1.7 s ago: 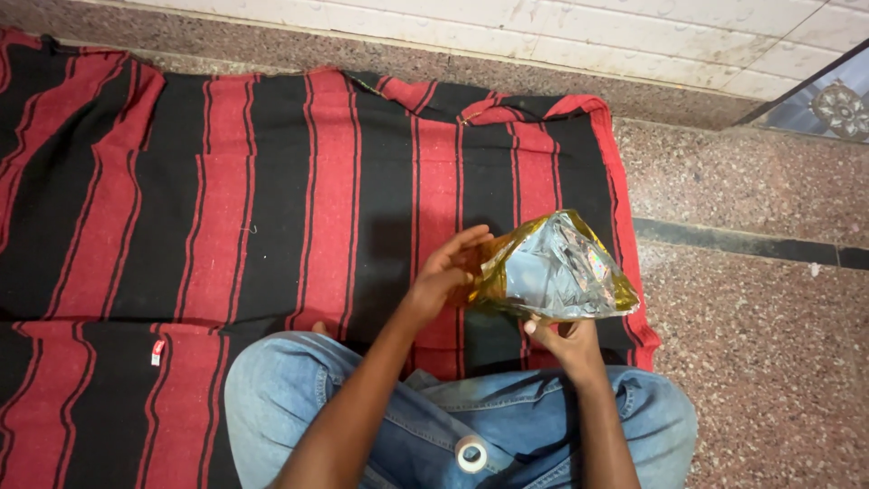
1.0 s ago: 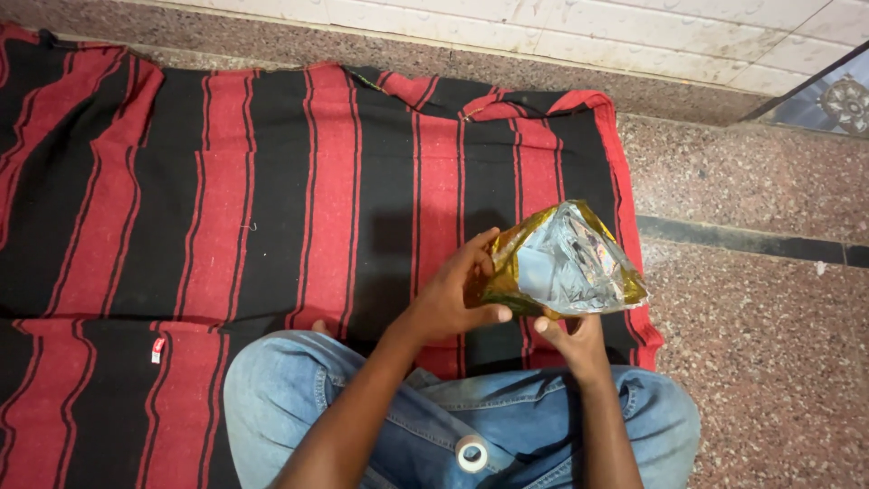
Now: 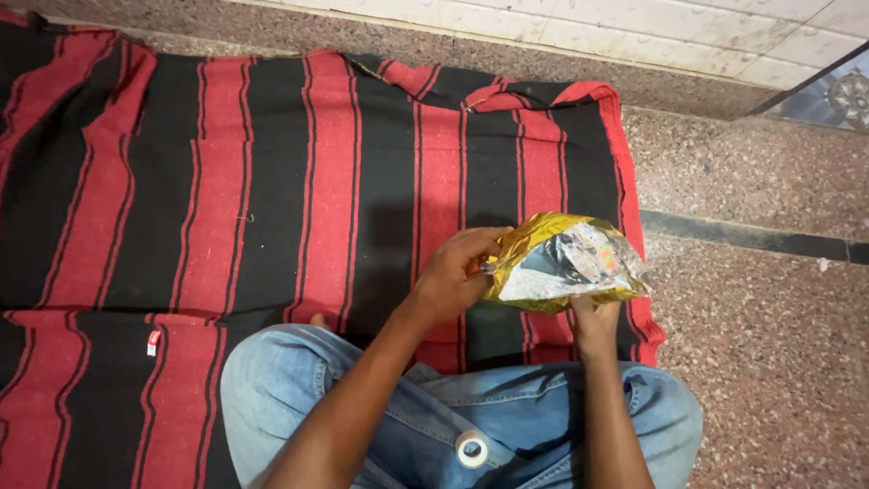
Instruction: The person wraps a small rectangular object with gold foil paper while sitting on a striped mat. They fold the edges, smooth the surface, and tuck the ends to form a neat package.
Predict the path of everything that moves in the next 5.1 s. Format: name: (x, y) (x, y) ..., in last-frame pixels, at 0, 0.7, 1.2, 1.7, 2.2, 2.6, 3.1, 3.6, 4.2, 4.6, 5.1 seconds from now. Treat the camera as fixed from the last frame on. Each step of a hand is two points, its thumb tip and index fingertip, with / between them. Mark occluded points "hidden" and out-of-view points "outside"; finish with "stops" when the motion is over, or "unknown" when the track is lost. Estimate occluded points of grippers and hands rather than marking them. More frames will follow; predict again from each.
small box wrapped in gold foil: (559, 265) (535, 268) (525, 268) (521, 271) (511, 274) (509, 282) (510, 286) (515, 278) (554, 272) (548, 281) (548, 288)
left hand: (487, 273)/(499, 251) (502, 256)/(506, 248) (497, 245)/(499, 238) (492, 242)/(490, 232) (485, 238)/(494, 229) (484, 244)/(492, 242) (492, 247)/(485, 244) (497, 246)/(493, 248) (511, 322)/(480, 248) (509, 310)/(509, 284) (443, 243)/(445, 215)
right hand: (574, 287)/(584, 265) (566, 260)/(561, 251) (562, 247)/(548, 240) (556, 250)/(551, 238) (539, 255)/(532, 243) (531, 263)/(522, 252) (530, 268)/(523, 254) (543, 267)/(538, 246) (679, 318)/(629, 250) (581, 293)/(560, 272) (572, 295)/(556, 275)

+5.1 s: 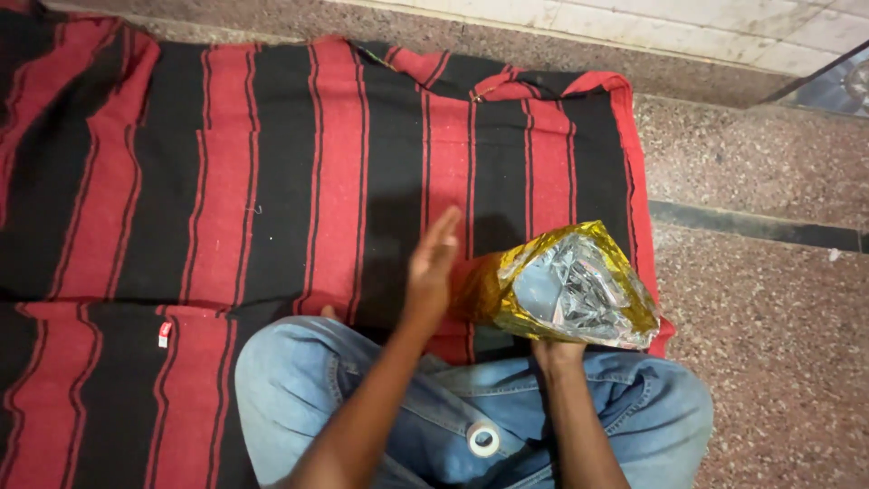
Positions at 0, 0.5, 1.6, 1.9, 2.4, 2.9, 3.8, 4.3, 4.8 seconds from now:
small box wrapped in gold foil: (554, 288) (533, 274) (574, 284) (576, 285) (575, 257) (578, 254) (556, 251) (557, 249) (560, 245)
left hand: (453, 242)/(455, 214) (490, 279)/(499, 239) (534, 333)/(503, 243) (540, 331)/(503, 249) (554, 358)/(500, 268) (553, 307)/(532, 254) (546, 285)/(544, 267) (545, 264)/(549, 250) (521, 237)/(548, 236)
right hand: (579, 295)/(562, 275) (573, 277)/(563, 254) (648, 284)/(646, 246) (734, 263)/(728, 239) (635, 305)/(586, 280) (572, 312)/(569, 279) (557, 304)/(560, 281) (561, 302)/(562, 276) (566, 305)/(581, 268)

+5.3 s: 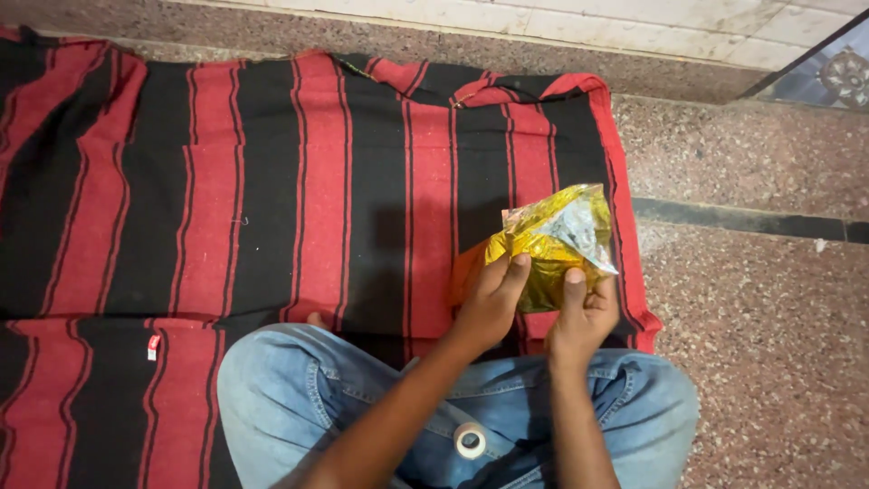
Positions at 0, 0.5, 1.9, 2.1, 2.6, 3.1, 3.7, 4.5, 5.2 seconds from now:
small box wrapped in gold foil: (540, 254) (532, 260) (521, 262) (521, 261) (533, 263) (503, 260) (471, 246) (472, 266) (471, 269)
left hand: (523, 255)/(546, 249) (514, 235)/(532, 249) (524, 231)/(542, 220) (523, 228)/(540, 216) (518, 231)/(534, 216) (477, 233)/(491, 214) (439, 222)/(447, 204) (452, 234)/(467, 223) (456, 233)/(469, 222)
right hand: (575, 269)/(577, 252) (579, 250)/(555, 240) (564, 228)/(546, 216) (559, 226)/(546, 216) (597, 302)/(606, 259) (495, 306)/(534, 265) (479, 284)/(518, 249) (498, 275)/(491, 278) (506, 259)/(503, 260)

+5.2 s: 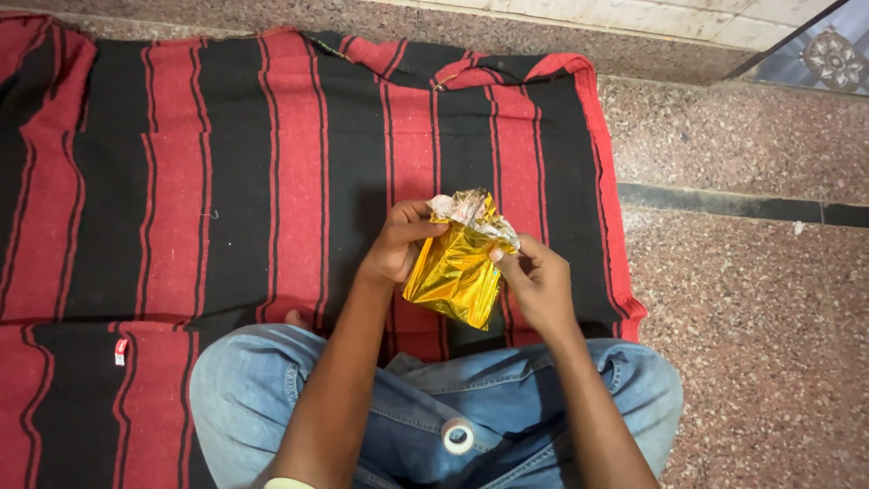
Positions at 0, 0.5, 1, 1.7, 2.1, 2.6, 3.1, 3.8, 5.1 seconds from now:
small box wrapped in gold foil: (459, 264) (472, 266) (493, 273) (488, 267) (490, 268) (489, 272) (490, 279) (491, 274) (476, 283)
left hand: (443, 225)/(457, 213) (461, 227)/(477, 215) (441, 271)/(431, 230) (434, 297)/(438, 290) (449, 285)/(451, 282) (471, 276)/(464, 271) (479, 268)/(479, 247) (477, 255)/(480, 246) (465, 231)/(466, 222)
right hand: (496, 253)/(493, 253) (504, 254)/(514, 240) (523, 267)/(527, 244) (527, 266)/(532, 247) (527, 261)/(528, 243) (525, 265)/(529, 243) (525, 264)/(528, 243) (524, 262)/(526, 241) (514, 263)/(513, 241)

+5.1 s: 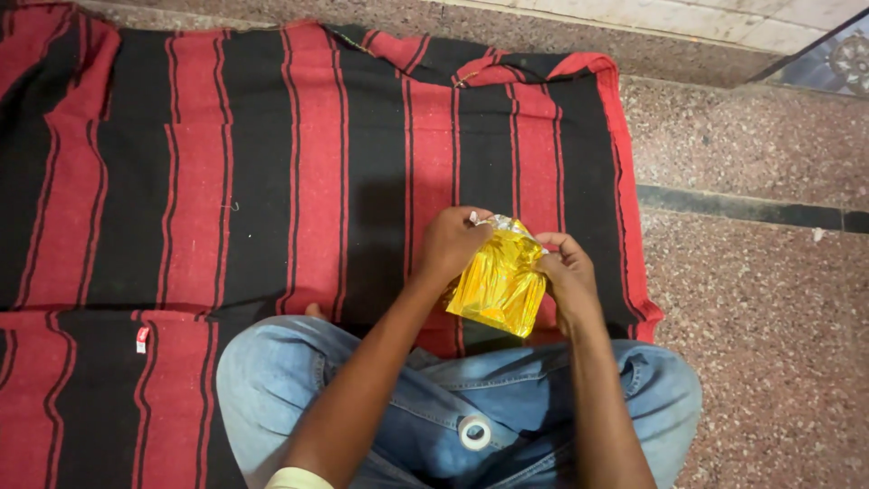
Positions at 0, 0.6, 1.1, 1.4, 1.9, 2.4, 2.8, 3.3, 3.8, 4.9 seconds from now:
small box wrapped in gold foil: (498, 278) (485, 304) (485, 300) (478, 300) (485, 295) (498, 289) stops
left hand: (490, 227)/(490, 218) (477, 247)/(481, 211) (481, 257)/(495, 258) (481, 254)/(491, 256) (491, 230)/(500, 226) (486, 245)/(471, 241) (484, 241)/(476, 242) (515, 280)/(490, 245) (514, 272)/(486, 257) (497, 238)/(482, 259)
right hand: (536, 260)/(536, 239) (519, 272)/(523, 263) (531, 260)/(516, 257) (514, 287)/(501, 265) (530, 265)/(500, 261) (544, 259)/(511, 256) (541, 258)/(508, 257) (542, 257)/(509, 257) (542, 253)/(506, 258) (519, 265)/(507, 260)

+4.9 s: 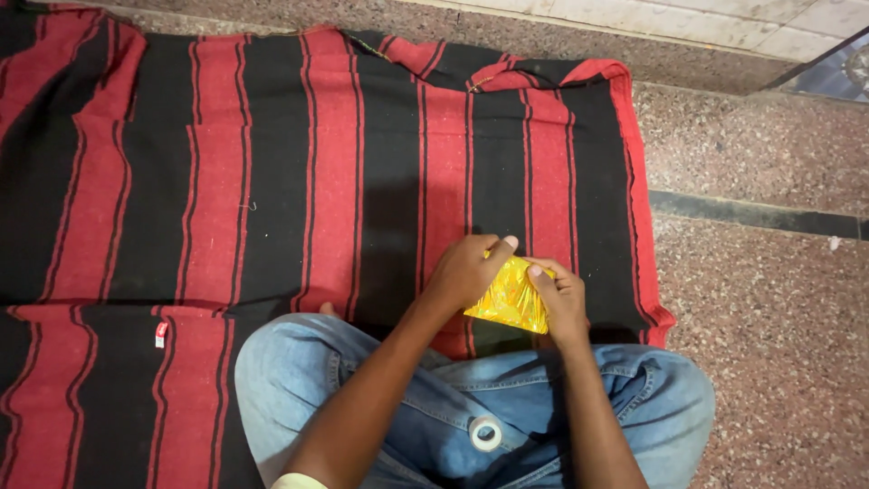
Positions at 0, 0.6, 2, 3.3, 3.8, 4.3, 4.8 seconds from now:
small box wrapped in gold foil: (509, 291) (503, 294) (494, 237) stops
left hand: (514, 241)/(498, 262) (493, 245)/(497, 261) (486, 262)/(495, 247) (487, 273)/(494, 262) (490, 267)/(476, 255) (480, 269)/(483, 254) (481, 265)/(486, 254)
right hand: (534, 269)/(522, 263) (541, 258)/(515, 264) (511, 268)/(529, 212) (492, 285)/(500, 251) (495, 275)/(495, 265) stops

